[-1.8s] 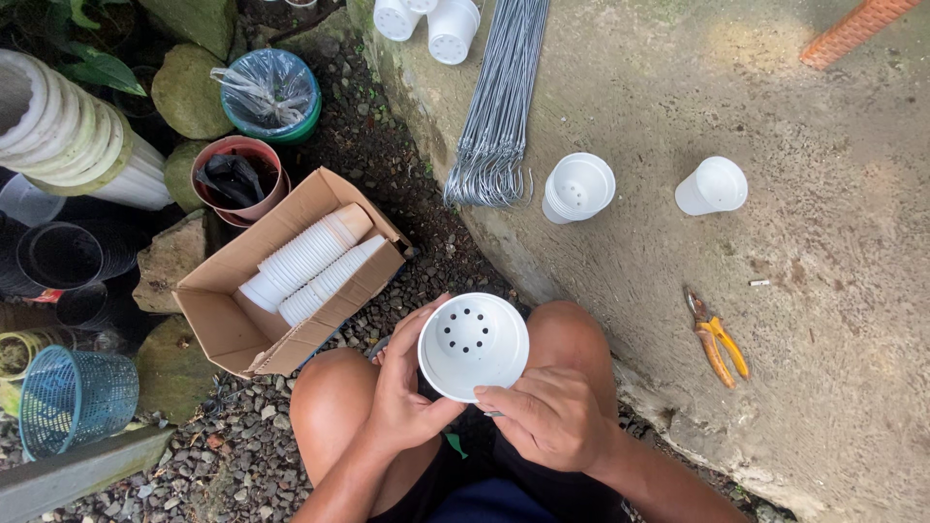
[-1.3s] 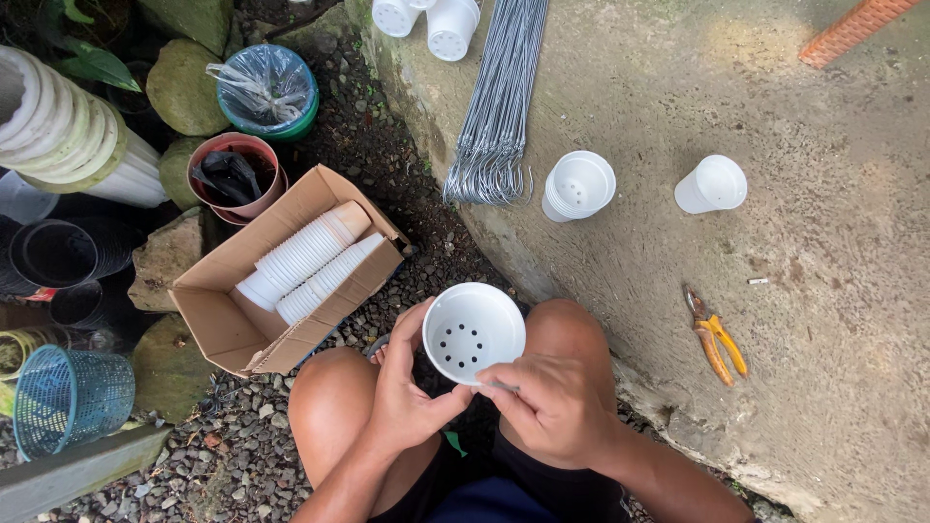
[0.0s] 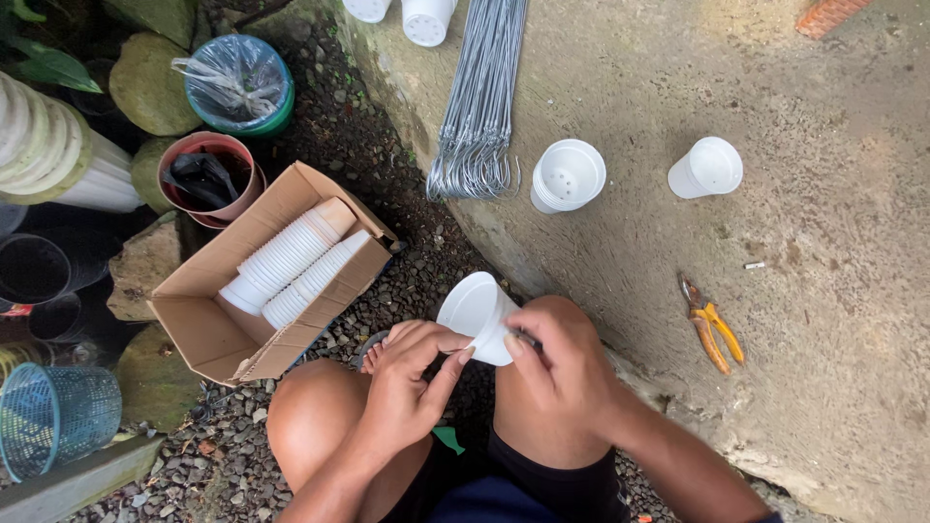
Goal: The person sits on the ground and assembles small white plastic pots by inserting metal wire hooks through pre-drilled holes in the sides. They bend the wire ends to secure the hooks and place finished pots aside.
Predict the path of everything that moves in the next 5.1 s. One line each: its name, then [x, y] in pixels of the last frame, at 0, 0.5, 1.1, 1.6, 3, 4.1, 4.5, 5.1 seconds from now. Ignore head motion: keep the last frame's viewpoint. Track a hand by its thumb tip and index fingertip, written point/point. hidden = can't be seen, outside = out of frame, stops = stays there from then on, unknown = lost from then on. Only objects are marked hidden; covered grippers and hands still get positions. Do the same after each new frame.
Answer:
metal nail with black wrapped grip: [520, 337] hidden hidden [474, 388] [478, 386] hidden hidden hidden
left hand: [467, 358]/[469, 348] [466, 354]/[468, 339] [455, 374]/[468, 357] [421, 335]/[427, 297] [423, 339]/[424, 302] [458, 353]/[461, 339] [463, 354]/[467, 339] [463, 355]/[467, 330]
right hand: [504, 346]/[506, 325] [489, 361]/[490, 353] [494, 367]/[487, 349] [490, 379]/[481, 357] [486, 373]/[483, 358] [500, 346]/[503, 337] [486, 361]/[485, 354] [481, 358]/[482, 351]

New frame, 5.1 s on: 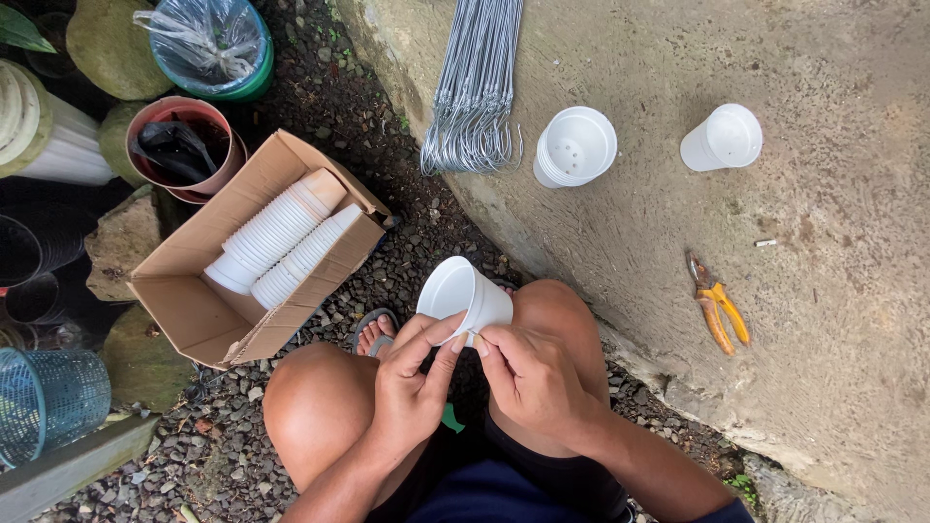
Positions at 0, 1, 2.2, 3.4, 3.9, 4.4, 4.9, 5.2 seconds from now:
white plastic pot: [464, 299] [462, 297] [464, 324] [446, 324] [457, 321] stops
left hand: [462, 341]/[465, 315] [459, 339]/[466, 318] [468, 370]/[470, 336] [462, 376]/[466, 336] [458, 360]/[456, 324] [463, 362]/[463, 329] stops
right hand: [481, 345]/[482, 337] [476, 342]/[479, 338] [481, 372]/[483, 366] [475, 375]/[481, 374] [475, 366]/[485, 365] [480, 362]/[483, 361] stops

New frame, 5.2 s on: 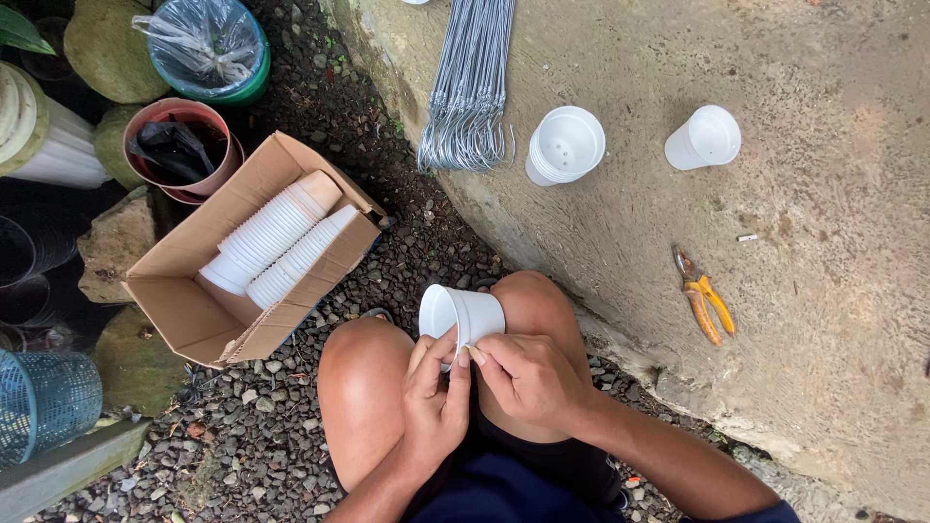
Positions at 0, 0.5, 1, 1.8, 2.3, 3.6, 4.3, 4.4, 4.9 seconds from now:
right hand: [482, 357]/[483, 355] [480, 369]/[489, 370] [474, 363]/[484, 368] [473, 351]/[479, 359] [472, 348]/[476, 357] [482, 367]/[492, 358] [481, 367]/[492, 353] [487, 380]/[488, 352] [480, 370]/[490, 360]

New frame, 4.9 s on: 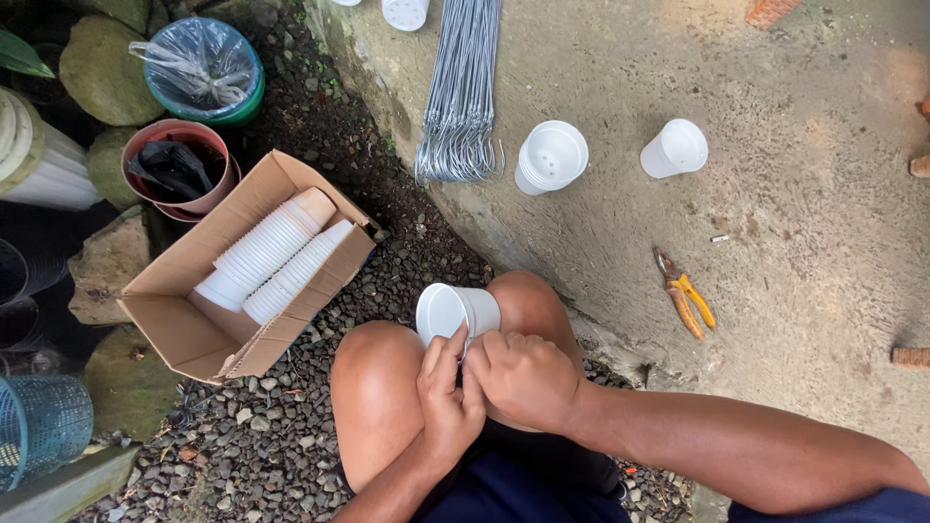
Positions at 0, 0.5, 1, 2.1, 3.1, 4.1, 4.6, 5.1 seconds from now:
white plastic pot: [456, 312] [454, 314] [458, 315] [458, 312] [458, 322] [458, 324] [472, 349] [464, 333]
left hand: [466, 362]/[465, 323] [467, 357]/[467, 322] [472, 352]/[470, 323] [468, 356]/[467, 319] [478, 358]/[471, 332] [476, 372]/[471, 326] [481, 420]/[488, 400] [475, 398]/[489, 378]
right hand: [481, 370]/[491, 359] [480, 336]/[482, 344] [500, 370]/[498, 339] [488, 361]/[493, 348] [504, 375]/[496, 337] [484, 350]/[484, 369] [517, 404]/[499, 415] [513, 378]/[504, 362]

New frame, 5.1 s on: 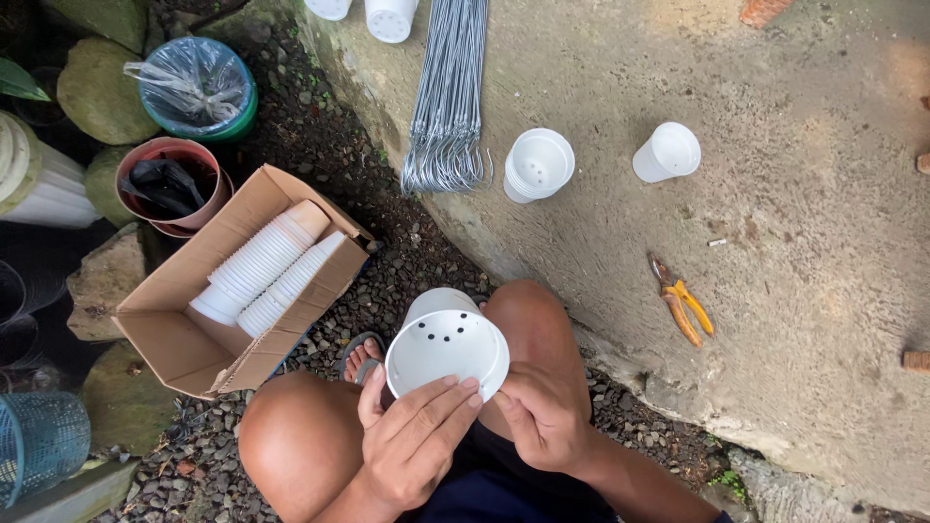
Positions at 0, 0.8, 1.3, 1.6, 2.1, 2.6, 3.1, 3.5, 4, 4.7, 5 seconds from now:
white plastic pot: [446, 347] [465, 363] [431, 310] [417, 311] [422, 323] [411, 316] [430, 311] [452, 330] [440, 380] [452, 382] [445, 384]
metal nail with black wrapped grip: hidden hidden [466, 344] [445, 341] [462, 334] [480, 326] [499, 318] [572, 297] [530, 293] [442, 316] [428, 314]
left hand: [457, 414]/[471, 393] [466, 439]/[479, 421] [442, 362]/[457, 328] [429, 353]/[436, 314] [432, 360]/[430, 324] [425, 355]/[429, 316] [417, 342]/[408, 305] [435, 358]/[434, 328] [446, 346]/[450, 325] [460, 331]/[462, 316] [439, 319]/[441, 310]
right hand: [497, 393]/[488, 376] [516, 418]/[512, 445] [479, 346]/[473, 367] [457, 345]/[450, 367] [445, 352]/[456, 358] [444, 341]/[449, 348] [516, 331]/[504, 335] [575, 289]/[554, 287] [534, 294]/[512, 292] [465, 323]/[453, 256] [471, 320]/[466, 298]

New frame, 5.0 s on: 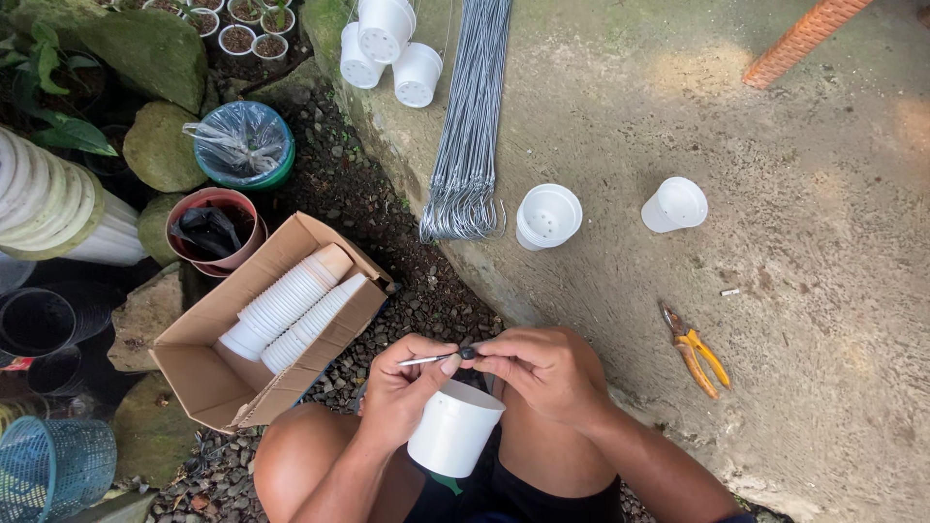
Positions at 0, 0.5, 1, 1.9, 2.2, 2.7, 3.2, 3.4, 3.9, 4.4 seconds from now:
metal nail with black wrapped grip: [440, 357] [452, 380] [440, 361] [455, 372] [443, 366] [449, 372] [445, 368] [444, 374] [444, 365] [442, 379]
left hand: [451, 362]/[453, 353] [475, 390]/[480, 385] [454, 364]/[456, 355] [463, 382]/[469, 375] [453, 372]/[457, 369] [465, 383]/[468, 379] [454, 373]/[458, 367] [460, 380]/[464, 370] [452, 372]/[451, 361] [455, 381]/[456, 373]
right hand: [481, 364]/[477, 343] [488, 375]/[483, 365] [487, 383]/[481, 370] [486, 374]/[490, 367] [476, 372]/[478, 366] [485, 368]/[489, 365] [489, 360]/[471, 365] [484, 365]/[470, 367] [468, 387]/[479, 366] [483, 367]/[476, 369]

